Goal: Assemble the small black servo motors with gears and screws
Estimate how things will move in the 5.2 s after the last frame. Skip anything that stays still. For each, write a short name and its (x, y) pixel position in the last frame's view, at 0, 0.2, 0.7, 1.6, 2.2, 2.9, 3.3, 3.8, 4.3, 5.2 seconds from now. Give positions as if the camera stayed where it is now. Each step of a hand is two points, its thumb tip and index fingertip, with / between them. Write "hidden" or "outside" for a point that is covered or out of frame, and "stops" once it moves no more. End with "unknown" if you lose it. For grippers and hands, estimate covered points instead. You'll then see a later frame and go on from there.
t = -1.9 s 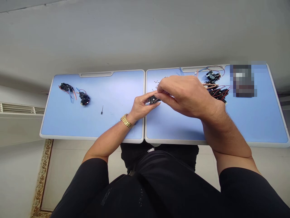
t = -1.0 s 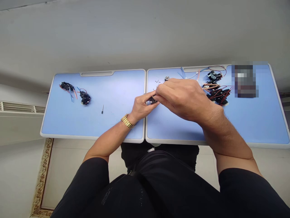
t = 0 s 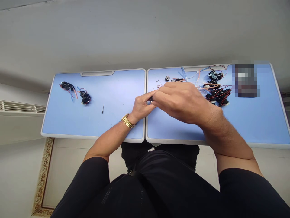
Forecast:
left hand: (159, 103)/(158, 99) (159, 102)/(157, 101) (161, 105)/(154, 107) (162, 105)/(157, 106) (161, 106)/(159, 105) (161, 106)/(161, 103) stops
right hand: (162, 97)/(160, 105) (160, 99)/(160, 105) (162, 100)/(156, 105) (163, 99)/(159, 103) (159, 98)/(160, 98) (159, 98)/(159, 99) (160, 100)/(159, 102) (162, 98)/(162, 98) (163, 99)/(161, 100) (166, 100)/(159, 104)

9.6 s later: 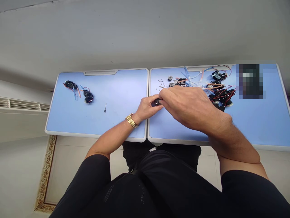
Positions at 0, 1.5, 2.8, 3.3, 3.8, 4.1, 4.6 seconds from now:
small black servo motor: (157, 102) (159, 99) (156, 98) stops
left hand: (162, 106)/(162, 103) (166, 105)/(166, 96) (163, 103)/(163, 92) (163, 102)/(162, 91) stops
right hand: (170, 101)/(166, 104) (178, 80)/(172, 80) (180, 85)/(171, 86) (179, 85)/(172, 86) (177, 86)/(169, 85) (181, 84)/(173, 86) (178, 87)/(171, 87)

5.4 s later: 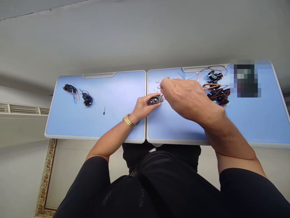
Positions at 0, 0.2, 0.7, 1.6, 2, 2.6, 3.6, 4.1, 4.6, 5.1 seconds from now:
thin precision screwdriver: (162, 92) (163, 92) (166, 91) (167, 91) (167, 91) (168, 88) (170, 86) (169, 85) (170, 88) (171, 90)
right hand: (169, 92)/(165, 94) (168, 92)/(162, 92) (168, 91)/(163, 90) (167, 90)/(165, 88) (168, 90)/(164, 87) (170, 90)/(165, 87) (169, 87)/(168, 84) (170, 87)/(166, 83) (171, 89)/(164, 85) (170, 89)/(165, 82)

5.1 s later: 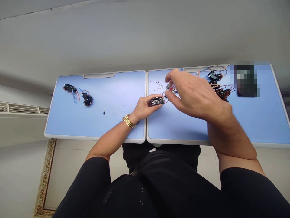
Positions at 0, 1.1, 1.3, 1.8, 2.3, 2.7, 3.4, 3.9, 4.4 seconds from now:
thin precision screwdriver: (171, 90) (171, 105) (171, 105) (168, 105) (168, 106) (166, 105) stops
right hand: (170, 89)/(165, 82) (165, 94)/(165, 97) (165, 93)/(166, 97) (164, 94)/(166, 98) (165, 95)/(165, 98) (163, 95)/(165, 97) (162, 95)/(164, 98) (163, 95)/(165, 99) (163, 94)/(162, 96)

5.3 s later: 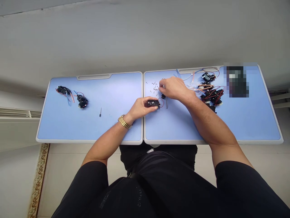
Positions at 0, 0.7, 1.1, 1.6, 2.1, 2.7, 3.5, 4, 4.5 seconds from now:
thin precision screwdriver: (167, 102) (176, 81) (174, 87) (165, 90) (165, 90) (164, 90) hidden hidden hidden
left hand: (159, 109)/(158, 101) (158, 108)/(159, 97) (158, 107)/(159, 94) (157, 106)/(158, 95) (158, 106)/(158, 96) (158, 106)/(158, 96) (161, 108)/(158, 103) (161, 109)/(160, 103) (159, 107)/(160, 100)
right hand: (163, 88)/(162, 90) (165, 79)/(166, 82) (164, 86)/(165, 89) (160, 89)/(164, 94) (160, 89)/(164, 95) (161, 89)/(163, 94) (166, 98)/(158, 100) (163, 96)/(158, 98) (160, 94)/(160, 94)

